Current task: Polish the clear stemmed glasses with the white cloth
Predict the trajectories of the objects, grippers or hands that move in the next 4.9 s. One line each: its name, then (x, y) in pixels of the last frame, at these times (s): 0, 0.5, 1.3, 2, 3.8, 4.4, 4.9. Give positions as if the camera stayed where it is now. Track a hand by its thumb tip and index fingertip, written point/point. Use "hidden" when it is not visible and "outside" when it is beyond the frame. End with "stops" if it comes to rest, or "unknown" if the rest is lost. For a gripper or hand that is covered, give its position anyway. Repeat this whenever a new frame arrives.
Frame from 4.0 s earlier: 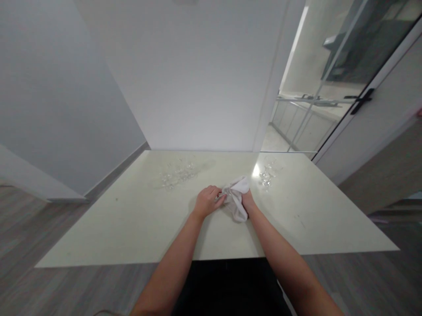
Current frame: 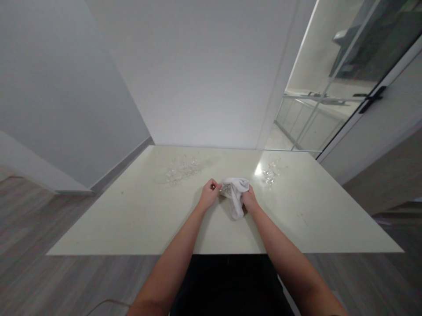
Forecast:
white cloth: (236, 196) (234, 204) (234, 206) (232, 206) (239, 196) (231, 199) (230, 203)
left hand: (221, 185)/(216, 189) (219, 185)/(215, 191) (213, 184)/(211, 193) (215, 182)/(212, 192) (227, 191)/(223, 190) stops
right hand: (237, 185)/(235, 182) (230, 195)/(229, 193) (228, 198)/(226, 196) (228, 199)/(226, 195) (237, 184)/(229, 190) (225, 201)/(224, 195) (227, 204)/(224, 197)

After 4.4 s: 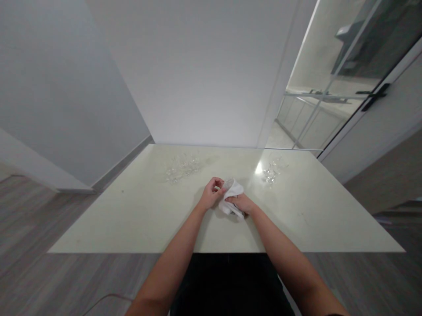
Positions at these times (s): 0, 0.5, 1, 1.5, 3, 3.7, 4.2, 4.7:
clear stemmed glass: (227, 186) (225, 187) (222, 183) (223, 182) (214, 178) (219, 181) (218, 179) (279, 184)
left hand: (226, 189)/(223, 184) (225, 189)/(223, 184) (222, 187)/(221, 178) (221, 184)/(219, 176) (212, 178)/(209, 171) (225, 188)/(213, 171) (229, 184)/(210, 166) (284, 195)/(276, 179)
right hand: (225, 200)/(225, 194) (227, 202)/(225, 195) (227, 198)/(224, 194) (226, 198)/(224, 193) (237, 181)/(236, 181) (232, 187)/(233, 184) (228, 189)/(227, 186) unknown

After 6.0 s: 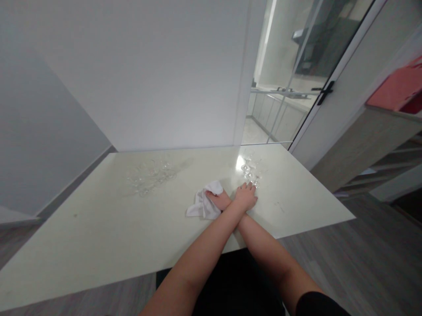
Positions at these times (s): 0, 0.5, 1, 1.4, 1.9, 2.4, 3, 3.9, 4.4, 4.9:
white cloth: (204, 202) (205, 202) (215, 188) (213, 181) (219, 188) (218, 190) (220, 192) (221, 190) (219, 197) (218, 190)
clear stemmed glass: (140, 183) (140, 183) (140, 183) (140, 183) (140, 183) (140, 186) (210, 188) (212, 190) (209, 191) (208, 188)
left hand: (257, 197)/(255, 186) (257, 198)/(254, 186) (213, 181)/(210, 173) (222, 197)/(221, 185) (148, 177)/(119, 180) (148, 180)/(131, 183) (211, 196)/(209, 180) (212, 193)/(212, 192) (205, 192)/(203, 192) (197, 184)/(201, 191)
right hand: (205, 192)/(205, 189) (206, 192)/(205, 189) (224, 178)/(209, 180) (229, 179)/(211, 186) (242, 176)/(219, 174) (240, 177)/(217, 176) (224, 184)/(212, 185) (222, 179)/(222, 180) (217, 182)/(217, 184) (211, 195)/(217, 183)

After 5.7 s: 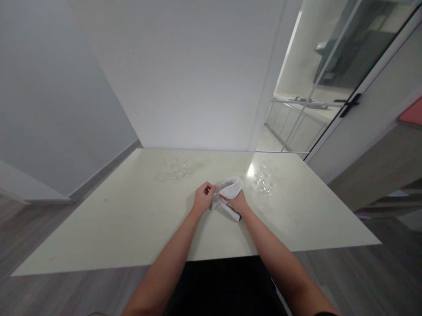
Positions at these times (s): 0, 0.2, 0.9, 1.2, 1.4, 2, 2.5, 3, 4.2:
white cloth: (231, 192) (229, 200) (229, 200) (227, 196) (228, 198) (228, 206) (229, 208) (227, 208) (225, 206)
left hand: (215, 187)/(213, 192) (218, 195)/(216, 196) (218, 193)/(216, 194) (210, 184)/(211, 191) (209, 183)/(209, 190) (206, 185)/(208, 193) (208, 187)/(208, 194) (208, 184)/(208, 193) (205, 183)/(206, 192)
right hand: (222, 197)/(228, 186) (231, 184)/(230, 185) (229, 185)/(228, 186) (219, 200)/(225, 187) (222, 197)/(225, 186) (222, 197)/(222, 195) stops

